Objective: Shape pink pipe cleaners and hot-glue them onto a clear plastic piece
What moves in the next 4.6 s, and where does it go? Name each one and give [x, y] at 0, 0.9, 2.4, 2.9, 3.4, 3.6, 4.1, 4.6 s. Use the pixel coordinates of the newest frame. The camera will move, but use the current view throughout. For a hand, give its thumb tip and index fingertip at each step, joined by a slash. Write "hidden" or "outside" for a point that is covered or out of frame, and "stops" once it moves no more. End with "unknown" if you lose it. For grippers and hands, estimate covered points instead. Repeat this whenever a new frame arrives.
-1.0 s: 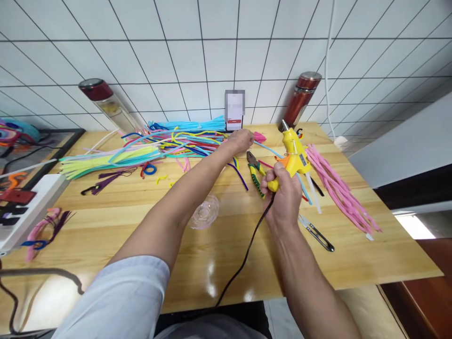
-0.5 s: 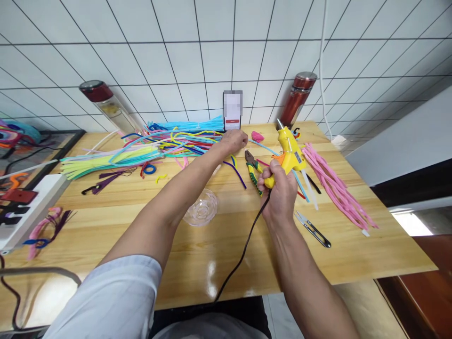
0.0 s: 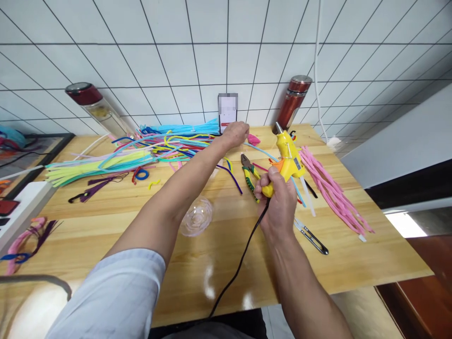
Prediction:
yellow hot glue gun: [288, 162] [294, 164] [191, 197] [198, 197] stops
clear plastic dome: [195, 217] [195, 217] [159, 209] [162, 205] [168, 206] stops
right hand: [271, 164]/[272, 177] [276, 164]/[274, 176] [185, 207]/[202, 208] [195, 206]/[208, 211] [195, 202]/[205, 210] [195, 205]/[203, 212] [192, 209]/[203, 218] [194, 209]/[205, 217]

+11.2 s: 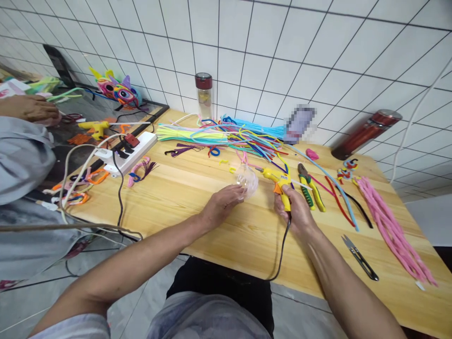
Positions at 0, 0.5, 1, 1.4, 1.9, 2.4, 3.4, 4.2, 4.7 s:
left hand: [240, 201]/[249, 198] [240, 200]/[246, 198] [241, 201]/[244, 200] [246, 199]/[238, 203] [245, 202]/[248, 198] stops

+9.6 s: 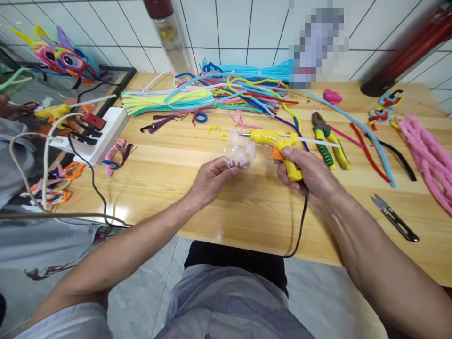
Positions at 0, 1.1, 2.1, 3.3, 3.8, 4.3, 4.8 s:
yellow hot glue gun: [282, 144] [282, 142] [290, 138] [285, 141] stops

